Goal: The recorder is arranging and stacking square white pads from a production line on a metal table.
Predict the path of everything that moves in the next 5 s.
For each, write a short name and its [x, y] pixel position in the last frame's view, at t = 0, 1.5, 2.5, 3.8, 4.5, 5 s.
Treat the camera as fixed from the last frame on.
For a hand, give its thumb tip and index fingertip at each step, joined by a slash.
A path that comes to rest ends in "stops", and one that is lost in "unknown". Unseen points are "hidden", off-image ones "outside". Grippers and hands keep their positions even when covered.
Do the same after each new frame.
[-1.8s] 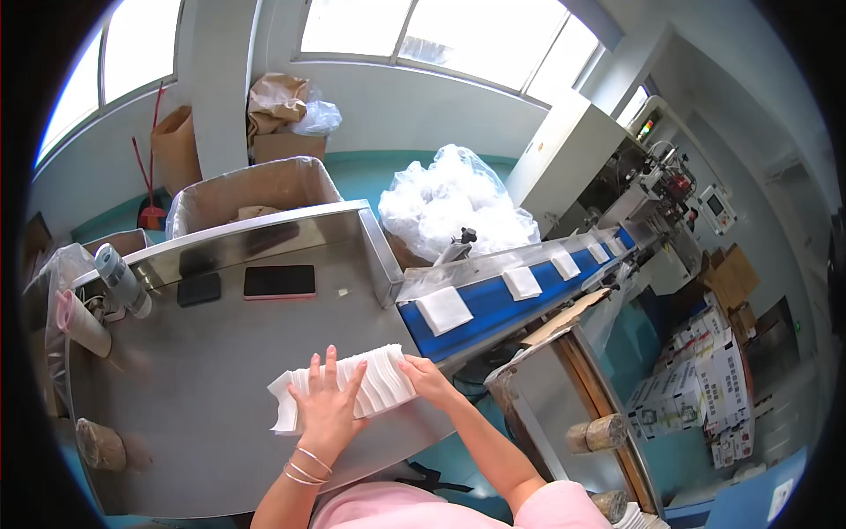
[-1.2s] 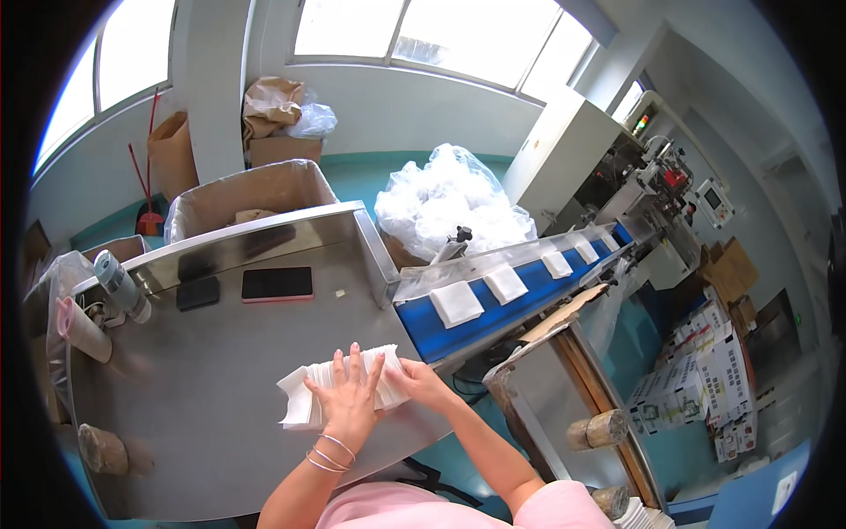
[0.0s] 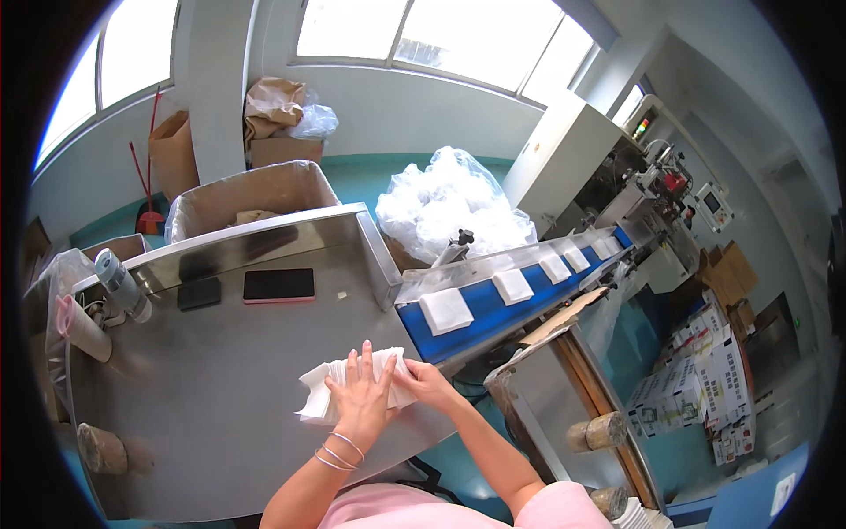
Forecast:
short stack of white pads: [354, 386] [369, 381] [374, 384] [379, 382] [399, 397] hidden
left hand: [397, 411]/[400, 360] [397, 412]/[408, 369] [406, 410]/[406, 363] [399, 412]/[382, 367] [413, 429]/[391, 378] [397, 431]/[391, 395]
right hand: [398, 374]/[394, 364] [411, 368]/[404, 363] [401, 375]/[395, 367] [391, 376]/[385, 380] [406, 389]/[406, 376] [448, 360]/[448, 349]

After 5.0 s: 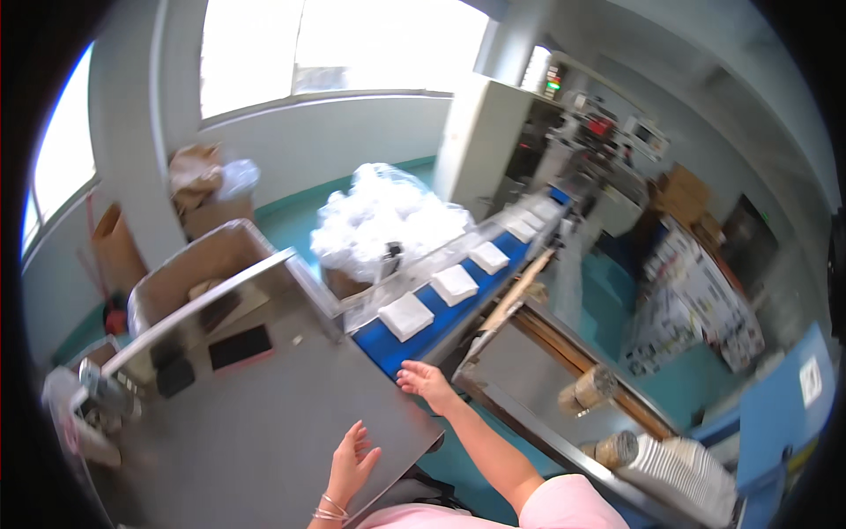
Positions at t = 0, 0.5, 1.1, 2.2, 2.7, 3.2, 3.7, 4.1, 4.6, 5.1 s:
tape-wrapped cylindrical weight: [590, 390] [590, 390] [590, 390] [629, 417] [641, 428] [656, 443] [668, 446] stops
tape-wrapped cylindrical weight: [616, 450] [616, 450] [616, 450] [616, 450] [616, 450] [616, 450] [616, 450] [616, 450] [611, 438] [618, 432]
left hand: [383, 454]/[366, 424] [424, 454]/[428, 443] [565, 438]/[570, 422] [632, 430]/[647, 407] [644, 438]/[662, 419] [654, 449]/[676, 437] [667, 452]/[687, 443] [641, 427]/[643, 420] [612, 459]/[618, 449] [624, 447]/[638, 437]
right hand: [407, 373]/[406, 363] [577, 405]/[588, 400] [649, 441]/[648, 441] [629, 438]/[628, 439] [683, 448]/[700, 439] [677, 449]/[695, 440] [669, 456]/[670, 457] [694, 476]/[695, 479] [703, 505]/[707, 509] [706, 503]/[706, 507]

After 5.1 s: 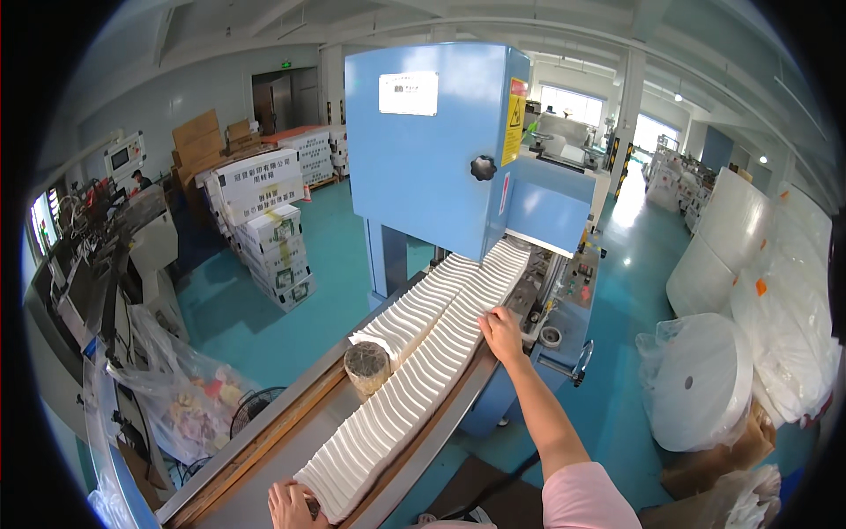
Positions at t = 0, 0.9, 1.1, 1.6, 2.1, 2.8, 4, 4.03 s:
long row of white pads: [404, 403] [398, 400] [390, 412] [380, 434] outside hidden hidden hidden
tape-wrapped cylindrical weight: [304, 507] outside outside stops
left hand: [324, 513]/[314, 490] [332, 498]/[355, 466] [330, 493]/[358, 459] [331, 489]/[357, 472] outside unknown
right hand: [484, 319]/[491, 315] [446, 356]/[454, 307] [460, 359]/[460, 307] [451, 353]/[450, 312] [310, 398]/[270, 337] unknown

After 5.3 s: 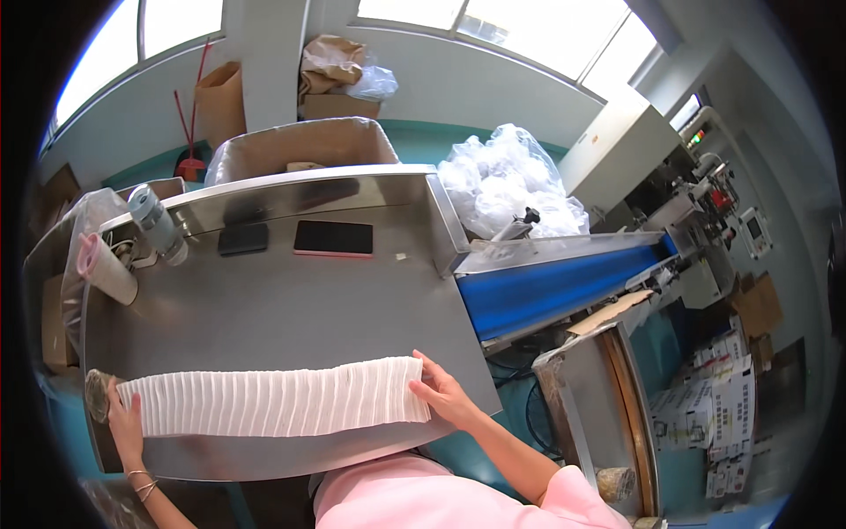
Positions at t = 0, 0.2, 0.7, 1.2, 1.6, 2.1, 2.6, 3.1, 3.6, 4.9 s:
long row of white pads: [278, 402] [293, 403] [313, 405] [320, 408] [316, 405] [315, 409] [321, 404] stops
small bundle of square white pads: hidden hidden hidden hidden hidden [473, 339] [524, 279] [524, 279] [524, 279] hidden
left hand: [140, 398]/[127, 384] [190, 407]/[152, 369] [204, 412]/[164, 378] unknown
right hand: [414, 382]/[417, 355] [421, 380]/[426, 352] [438, 369]/[433, 355] [458, 360]/[451, 345] [452, 360]/[443, 352] [487, 340]/[476, 335] [464, 351]/[452, 344] [454, 357]/[446, 348] [451, 365]/[445, 354] [452, 358]/[442, 356]

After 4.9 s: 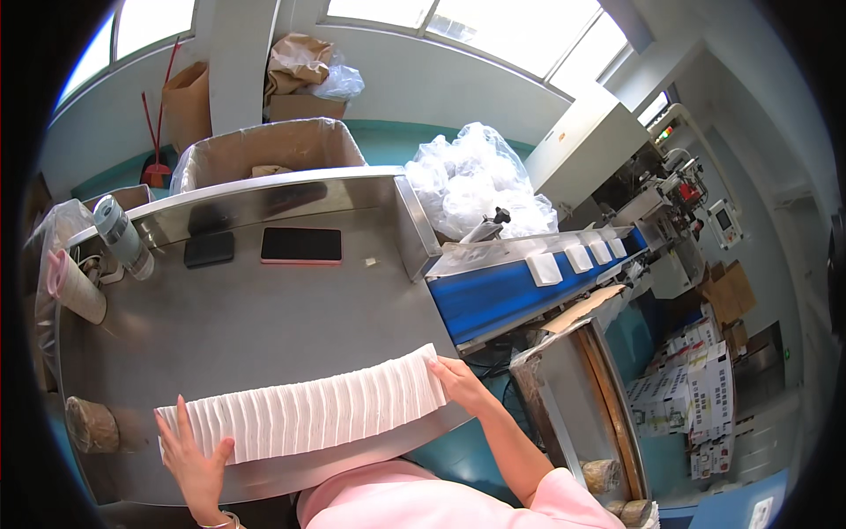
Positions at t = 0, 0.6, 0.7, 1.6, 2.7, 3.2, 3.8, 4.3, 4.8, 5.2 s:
long row of white pads: [304, 415] [305, 415] [306, 414] hidden [315, 413] [315, 414] [320, 413] [330, 412] stops
small bundle of square white pads: hidden hidden hidden [447, 338] [566, 262] hidden hidden hidden hidden hidden
small bundle of square white pads: hidden hidden hidden hidden hidden hidden hidden hidden [444, 331] [480, 287]
right hand: [431, 365]/[420, 363] [428, 374]/[419, 361] [431, 369]/[420, 362] [465, 341]/[453, 337] [428, 367]/[418, 353] [421, 377]/[415, 362] [429, 366]/[422, 349] [449, 351]/[445, 337] [460, 342]/[451, 335] [430, 365]/[417, 357]

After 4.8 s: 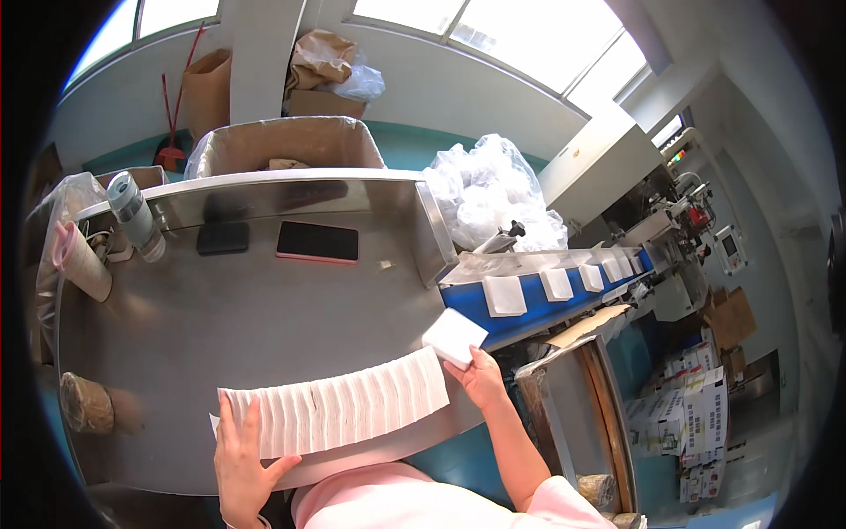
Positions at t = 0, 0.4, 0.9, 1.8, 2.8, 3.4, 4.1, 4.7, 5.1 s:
long row of white pads: [336, 410] [339, 406] [349, 403] [355, 401] [369, 395] [371, 396] [368, 395] [367, 383] [373, 380]
small bundle of square white pads: [453, 337] [492, 296] [492, 296] hidden hidden hidden hidden hidden hidden
small bundle of square white pads: hidden hidden hidden hidden hidden hidden hidden [442, 353] [503, 302]
left hand: [300, 461]/[251, 400] [312, 461]/[264, 399] [324, 465]/[282, 400] [332, 467]/[300, 403] [349, 466]/[328, 406] [355, 465]/[334, 406] [376, 447]/[373, 389] [406, 417]/[432, 371] [406, 415]/[428, 361]
right hand: [467, 348]/[458, 342] [437, 370]/[425, 361] [432, 380]/[426, 364] [448, 365]/[440, 351] [444, 368]/[436, 353] [447, 363]/[436, 352] [434, 369]/[425, 359] [456, 354]/[450, 340] [429, 372]/[423, 355]

